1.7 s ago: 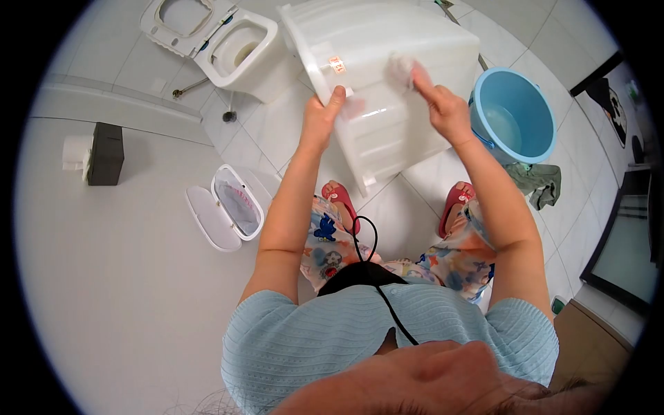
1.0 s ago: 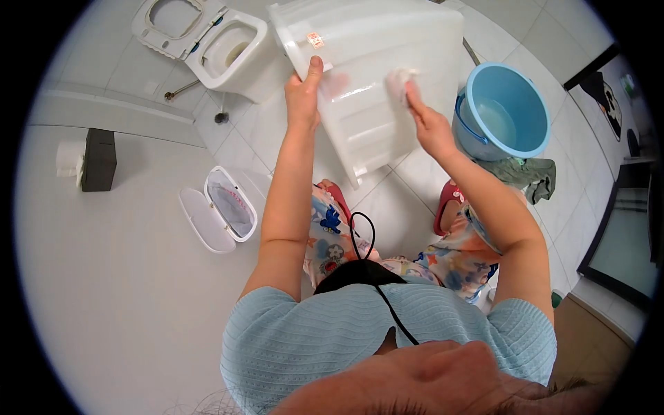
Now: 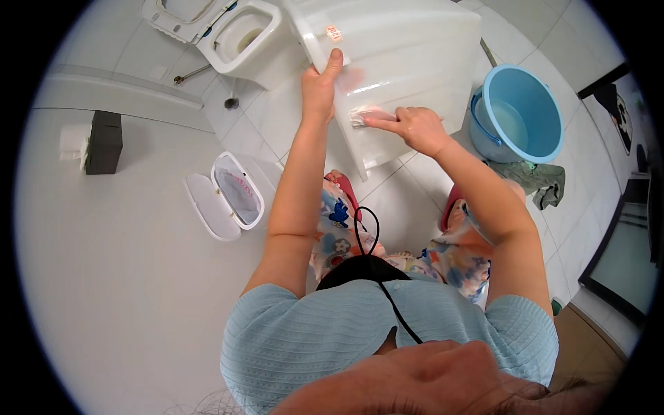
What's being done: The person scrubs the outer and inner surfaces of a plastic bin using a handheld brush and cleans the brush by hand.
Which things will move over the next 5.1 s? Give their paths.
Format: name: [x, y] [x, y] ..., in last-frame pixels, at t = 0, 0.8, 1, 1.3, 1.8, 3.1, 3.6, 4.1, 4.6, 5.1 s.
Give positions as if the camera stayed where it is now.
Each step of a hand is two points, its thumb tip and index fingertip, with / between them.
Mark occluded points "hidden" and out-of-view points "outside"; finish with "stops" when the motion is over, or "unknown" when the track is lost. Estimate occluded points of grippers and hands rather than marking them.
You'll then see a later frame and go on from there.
large translucent white plastic bin: [386, 71] [383, 71] [380, 69] [382, 69] [377, 74] [375, 65] [386, 56] [388, 53] [369, 61] [376, 59]
pink scrub brush with white head: [373, 117] [470, 86] [448, 91] [381, 118] [395, 124] [483, 113] [414, 86] [446, 87] [441, 97] [453, 95]
left hand: [332, 50]/[339, 55] [322, 47]/[328, 52] [318, 44]/[324, 50] [320, 45]/[326, 50] [319, 53]/[325, 57] [334, 98]/[331, 94] [350, 103]/[343, 91] [322, 100]/[318, 86] [324, 115]/[331, 111] [338, 124]/[344, 120]
right hand: [406, 122]/[371, 120] [490, 106]/[471, 86] [469, 108]/[449, 89] [416, 126]/[381, 120] [427, 132]/[396, 129] [484, 119]/[488, 108] [425, 103]/[420, 78] [451, 96]/[451, 79] [444, 107]/[445, 95] [455, 100]/[450, 98]

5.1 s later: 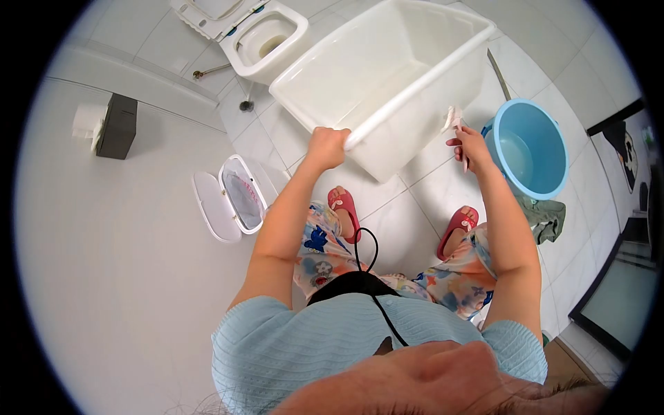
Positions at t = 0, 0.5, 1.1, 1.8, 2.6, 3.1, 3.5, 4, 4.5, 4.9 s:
large translucent white plastic bin: [382, 85] [392, 86] [403, 87] [400, 89] [390, 91] [362, 104] [359, 105] [372, 101] stops
pink scrub brush with white head: [456, 127] [466, 119] [467, 110] [464, 123] [456, 135] [434, 147] [434, 156] [427, 163] [411, 171] [413, 176]
left hand: [339, 146]/[345, 143] [376, 163]/[380, 158] [411, 177]/[407, 169] [391, 117]/[379, 113] [312, 96]/[305, 99] [283, 99]/[271, 99] [283, 96]/[271, 95] [301, 95]/[289, 95] [311, 93]/[299, 94] [309, 96]/[298, 97]
right hand: [457, 132]/[453, 129] [468, 125]/[461, 124] [469, 120]/[461, 118] [458, 132]/[457, 131] [443, 143]/[450, 149] [432, 157]/[439, 166] [434, 168]/[435, 168] [435, 168]/[431, 160] [426, 183]/[410, 168] [433, 189]/[418, 180]

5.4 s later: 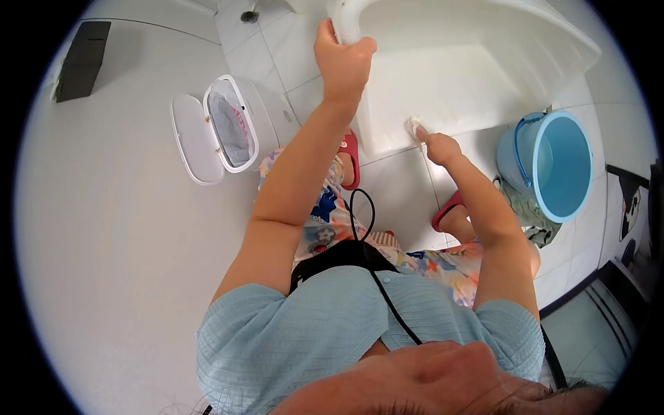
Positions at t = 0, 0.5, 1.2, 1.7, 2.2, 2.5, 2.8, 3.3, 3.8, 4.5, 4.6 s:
large translucent white plastic bin: [446, 64] [458, 45] [470, 51] [479, 73] [477, 90] [469, 95] [474, 90] [450, 89] [455, 82] [462, 81] [464, 79]
pink scrub brush with white head: [419, 132] [406, 100] [422, 107] [437, 156] [465, 165] [458, 174] [457, 171] [432, 171] [404, 160] [399, 147] [394, 139]
left hand: [368, 42]/[352, 28] [390, 39]/[372, 18] [389, 43]/[376, 21] [389, 63]/[378, 42] [394, 83]/[385, 62] [382, 90]/[350, 58] [385, 54]/[373, 33] [348, 44]/[333, 24] [338, 32]/[329, 15] [348, 40]/[343, 24] [352, 40]/[344, 26]
right hand: [434, 145]/[420, 132] [419, 113]/[407, 103] [434, 126]/[423, 112] [447, 173]/[439, 156] [464, 172]/[461, 168] [459, 183]/[456, 178] [459, 183]/[455, 178] [438, 182]/[435, 175] [411, 172]/[406, 157] [410, 166]/[406, 148] [405, 158]/[400, 139]

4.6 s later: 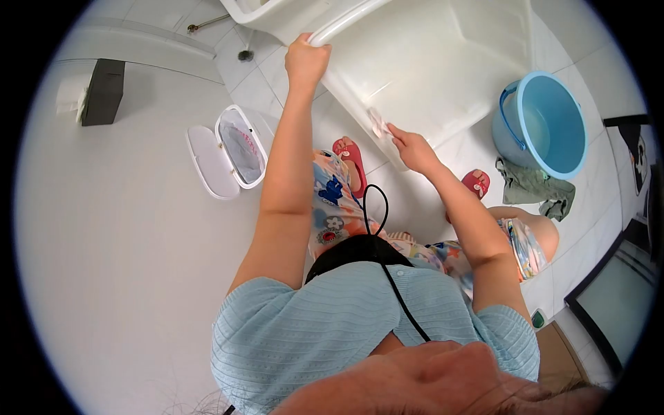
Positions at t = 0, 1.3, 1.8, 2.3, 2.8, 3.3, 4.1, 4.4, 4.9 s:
large translucent white plastic bin: [423, 57] [420, 57] [389, 58] [364, 60] [377, 56] [399, 56] [395, 61] [400, 72] [408, 88]
pink scrub brush with white head: [382, 127] [439, 151] [465, 123] [478, 110] [482, 118] [479, 126] [456, 136] [461, 142] [467, 151]
left hand: [325, 48]/[318, 40] [317, 48]/[306, 54] [278, 42]/[273, 40] outside outside outside outside unknown
right hand: [396, 140]/[388, 126] [441, 158]/[435, 162] [465, 132]/[460, 142] [479, 123]/[473, 128] [485, 128]/[482, 124] [482, 135]/[479, 130] [460, 141]/[456, 144] unknown

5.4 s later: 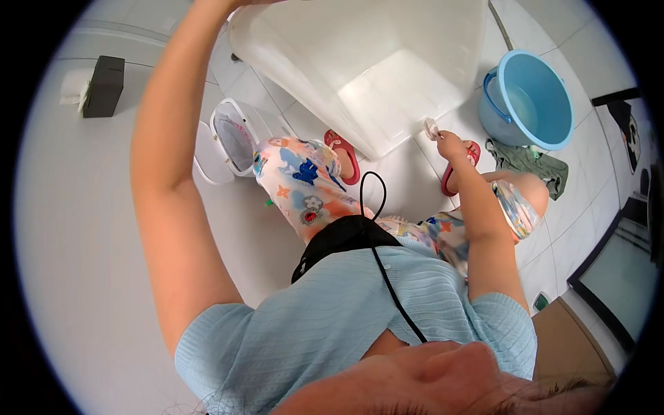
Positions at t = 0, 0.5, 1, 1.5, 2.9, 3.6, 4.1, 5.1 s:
large translucent white plastic bin: [378, 46] [389, 29] outside outside outside outside outside outside
pink scrub brush with white head: [442, 125] [437, 121] [427, 112] [414, 87] [416, 76] [431, 95] [379, 116] [380, 117]

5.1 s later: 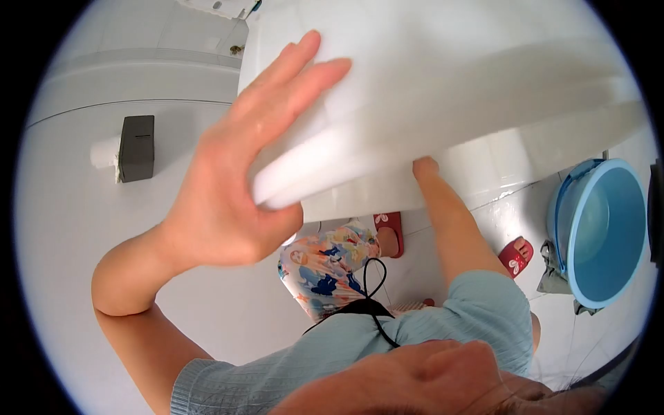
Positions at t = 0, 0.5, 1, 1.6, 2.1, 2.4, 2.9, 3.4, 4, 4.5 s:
large translucent white plastic bin: [425, 104] [301, 237] [359, 182] [357, 195] [389, 171] [326, 228] [233, 347] [235, 357] [183, 370] [183, 370]
pink scrub brush with white head: [432, 204] [432, 205] [424, 183] [476, 182] [427, 171] [491, 158] [474, 182] [483, 222] outside outside
left hand: [266, 186]/[334, 67] [261, 223]/[299, 100] [268, 193]/[338, 94] [276, 192]/[339, 95] [270, 180]/[326, 97] [260, 213]/[318, 99] [244, 208]/[261, 114] [214, 229]/[220, 150] [175, 267]/[137, 286] [402, 404]/[411, 403]
right hand: [418, 160]/[416, 141] [442, 228]/[437, 203] [429, 196]/[425, 175] [484, 208]/[480, 186] [439, 189]/[432, 166] [490, 180]/[493, 163] [481, 202]/[477, 196] [496, 257]/[494, 241] outside/[473, 414] outside

